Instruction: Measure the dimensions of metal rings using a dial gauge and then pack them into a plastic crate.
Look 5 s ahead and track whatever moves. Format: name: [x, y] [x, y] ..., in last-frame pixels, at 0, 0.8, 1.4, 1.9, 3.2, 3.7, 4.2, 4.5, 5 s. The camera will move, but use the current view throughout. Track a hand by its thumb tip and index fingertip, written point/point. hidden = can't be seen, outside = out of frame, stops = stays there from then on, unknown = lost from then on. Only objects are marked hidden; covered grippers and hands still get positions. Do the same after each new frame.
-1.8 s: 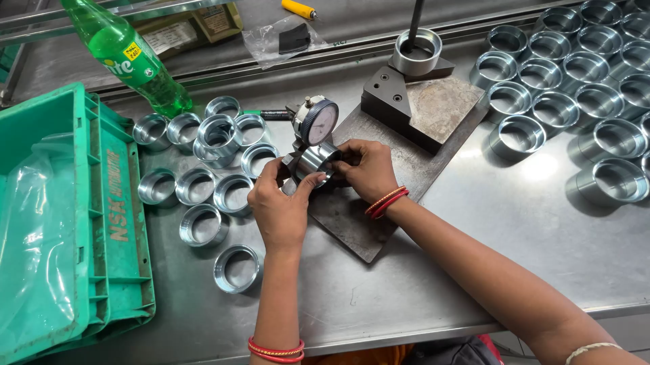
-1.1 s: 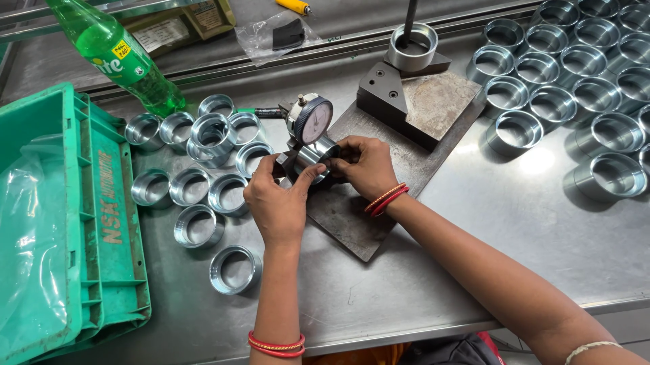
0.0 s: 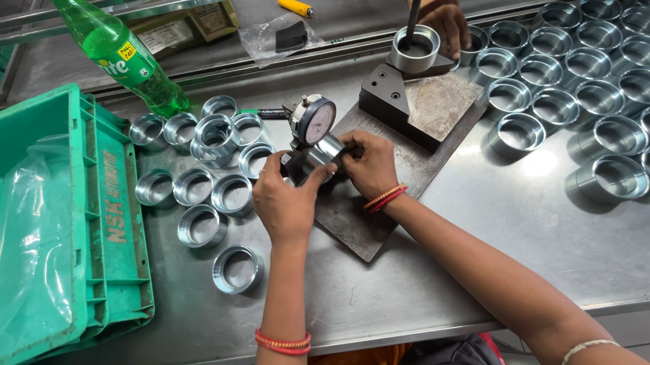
shiny metal ring: [324, 154] [312, 168] [321, 161] [322, 160] [328, 154] [304, 298] [255, 280] [255, 273] [246, 289]
left hand: [338, 166]/[292, 159] [315, 193]/[288, 164] [322, 179]/[296, 167] [324, 177]/[298, 169] [331, 171]/[299, 174] [282, 275]/[244, 229] [250, 263]/[236, 227] [297, 284]/[272, 257] [330, 286]/[315, 272]
right hand: [343, 154]/[337, 145] [330, 162]/[332, 159] [335, 160]/[334, 154] [337, 159]/[335, 153] [341, 153]/[335, 142] [314, 275]/[323, 265] [423, 246]/[426, 224] [528, 253]/[546, 229] [507, 167]/[525, 128]

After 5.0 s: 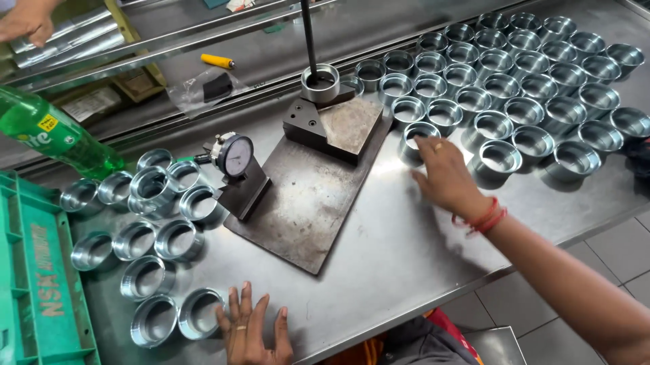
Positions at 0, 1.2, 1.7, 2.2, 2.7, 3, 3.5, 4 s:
shiny metal ring: [202, 313] [202, 313] [202, 313] [202, 313] [202, 313] [202, 313] [202, 313] [186, 328]
shiny metal ring: [420, 140] [241, 217] [244, 209] [248, 204] [250, 201] [250, 200] [249, 200] [280, 272]
shiny metal ring: [155, 320] [155, 320] [155, 320] [155, 320] [155, 320] [155, 320] [155, 320] [120, 352]
left hand: [283, 309]/[267, 299] [239, 241]/[217, 225] [245, 228]/[212, 212] [248, 216]/[216, 203] [252, 212]/[220, 207] [252, 210]/[220, 209] [253, 207]/[217, 209] [216, 294]/[163, 294]
right hand: [413, 171]/[417, 138] [262, 207]/[252, 197] [263, 200]/[259, 192] [264, 199]/[263, 195] [265, 198]/[264, 195] [268, 196]/[266, 193] [271, 193]/[266, 184] [292, 252]/[289, 248]

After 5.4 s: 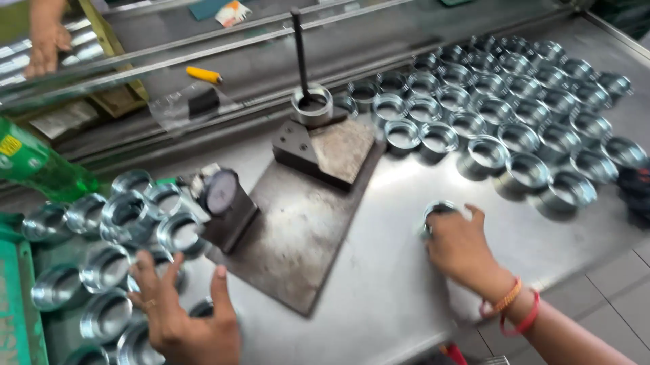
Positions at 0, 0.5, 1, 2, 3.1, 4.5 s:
shiny metal ring: [442, 221] [404, 202] [407, 236] [226, 239] [234, 228] [253, 237]
left hand: [226, 266]/[173, 254] [227, 248]/[211, 239] [208, 310]/[207, 303] [231, 265]/[212, 249] [240, 244]/[205, 232] [237, 275]/[177, 265]
right hand: [432, 242]/[427, 227] [405, 232]/[402, 224] [413, 254]/[405, 226] [253, 226]/[244, 218] [256, 220]/[250, 212] [272, 224]/[270, 218]

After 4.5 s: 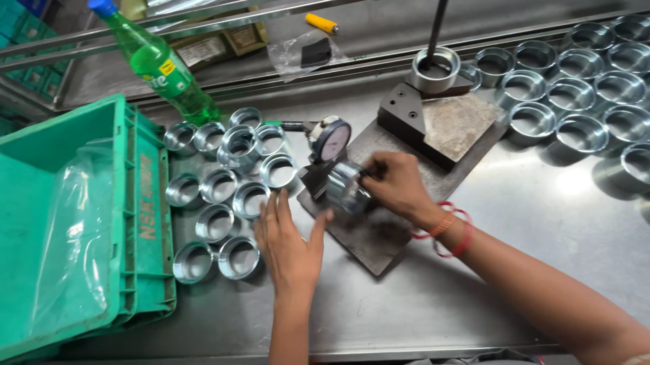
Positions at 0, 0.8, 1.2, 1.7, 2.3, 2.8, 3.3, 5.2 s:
shiny metal ring: hidden [283, 236] [275, 247] stops
shiny metal ring: [347, 187] [326, 305] stops
shiny metal ring: [579, 137] [600, 134] [551, 216] [351, 223] [331, 198] [338, 192] [344, 189] hidden
left hand: [331, 216]/[283, 194] [290, 256]/[266, 226] [331, 239]/[321, 221] [344, 246]/[333, 220] [330, 219]/[306, 199] [343, 205]/[309, 187] [349, 202]/[317, 193] unknown
right hand: [367, 179]/[366, 173] [528, 164]/[531, 144] [540, 230]/[543, 212] [371, 230]/[354, 201] [351, 192]/[345, 184] [357, 188]/[352, 180] [358, 187]/[354, 179] outside

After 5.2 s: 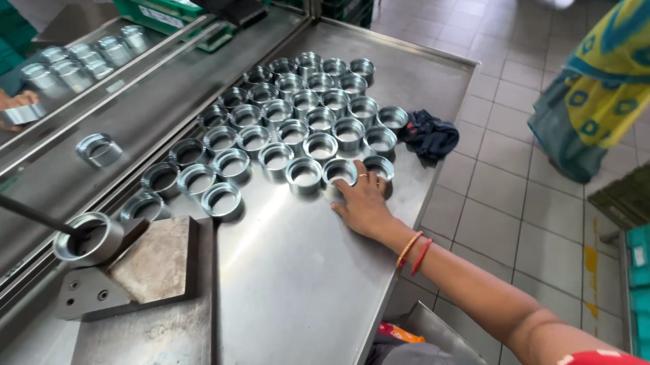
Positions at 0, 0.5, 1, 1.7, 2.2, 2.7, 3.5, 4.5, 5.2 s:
shiny metal ring: [377, 172] [299, 238] [241, 300] outside outside outside outside outside outside
shiny metal ring: [340, 177] [276, 266] [257, 322] stops
right hand: [334, 209]/[333, 184] [308, 273]/[289, 245] [264, 312]/[261, 290] outside outside outside outside outside [270, 349]/[264, 330]

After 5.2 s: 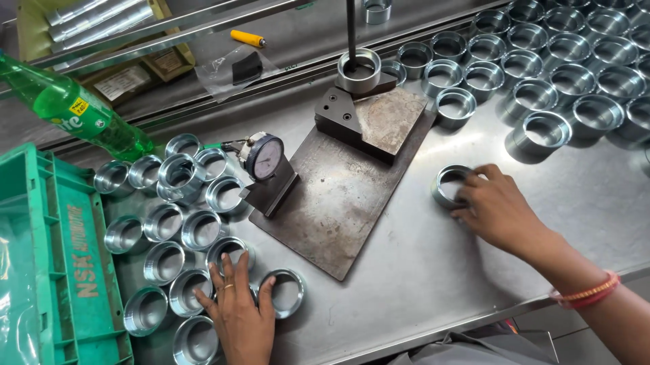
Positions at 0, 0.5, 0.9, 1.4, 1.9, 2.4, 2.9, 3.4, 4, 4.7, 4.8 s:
shiny metal ring: [454, 187] [338, 223] [267, 214] [269, 204] [277, 198] [280, 195] [285, 193] [330, 331] [300, 324] stops
shiny metal ring: [454, 106] [454, 106] [454, 106] [454, 106] [454, 106] [454, 106] [454, 106] [454, 106] [466, 136] [478, 167] [484, 189]
shiny metal ring: [443, 77] [443, 77] [443, 77] [443, 77] [443, 77] [443, 77] [443, 77] [443, 77] [437, 76] [460, 134] [462, 153]
shiny metal ring: [482, 79] [482, 79] [482, 79] [482, 79] [482, 79] [482, 79] [482, 79] [482, 79] [479, 79] [497, 117] [500, 135]
left hand: [272, 278]/[242, 255] [298, 255]/[278, 230] [270, 239]/[249, 221] [276, 224]/[231, 202] [283, 212]/[249, 202] [286, 207]/[250, 204] [290, 204]/[248, 204] [280, 289]/[234, 261] [293, 308]/[257, 263] [294, 304]/[258, 261] [293, 300]/[257, 261]
right hand: [458, 211]/[462, 197] [357, 235]/[346, 214] [292, 207]/[280, 190] [292, 192]/[289, 188] [300, 191]/[296, 186] [299, 192]/[297, 188] [302, 184]/[296, 175] [336, 306]/[336, 297] [427, 97]/[428, 82] [469, 166]/[465, 143] [470, 189]/[470, 165]

